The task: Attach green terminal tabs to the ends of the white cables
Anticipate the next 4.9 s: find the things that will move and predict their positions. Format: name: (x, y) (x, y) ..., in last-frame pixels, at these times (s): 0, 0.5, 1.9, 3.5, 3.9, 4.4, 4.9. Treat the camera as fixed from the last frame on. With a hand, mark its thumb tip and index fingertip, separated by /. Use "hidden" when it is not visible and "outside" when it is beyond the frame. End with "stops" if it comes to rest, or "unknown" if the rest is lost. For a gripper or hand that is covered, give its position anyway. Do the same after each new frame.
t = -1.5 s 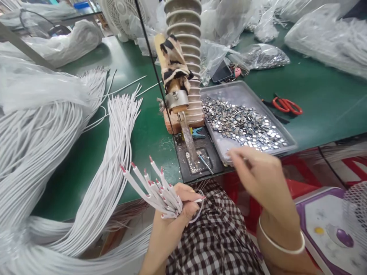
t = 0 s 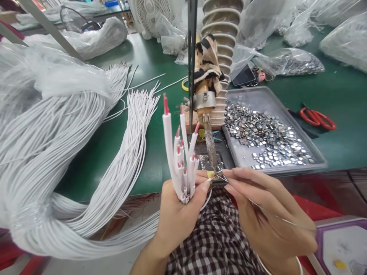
bunch of white cables with red tips: (183, 168) (183, 169) (182, 188) (166, 212) (179, 216) (178, 215) (173, 224)
red-handled snips: (315, 118) (315, 118) (315, 118) hidden (234, 268) (235, 262) (228, 256)
thin solder wire: (267, 210) (264, 211) (263, 199) hidden outside (267, 274) (258, 274)
left hand: (205, 180)/(214, 187) (207, 181)/(214, 189) (210, 207)/(216, 217) (195, 225)/(204, 234) (200, 230)/(207, 243) (203, 231)/(208, 237) (198, 228)/(205, 236)
right hand: (232, 186)/(227, 181) (230, 192)/(228, 183) (265, 190)/(264, 182) unknown

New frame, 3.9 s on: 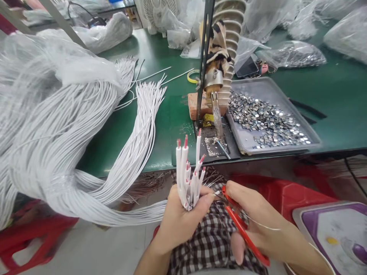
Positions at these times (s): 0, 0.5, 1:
red-handled snips: (238, 220) (240, 215) (233, 213)
right hand: (216, 229)/(229, 216) (221, 208)/(231, 216) (209, 216)/(227, 207)

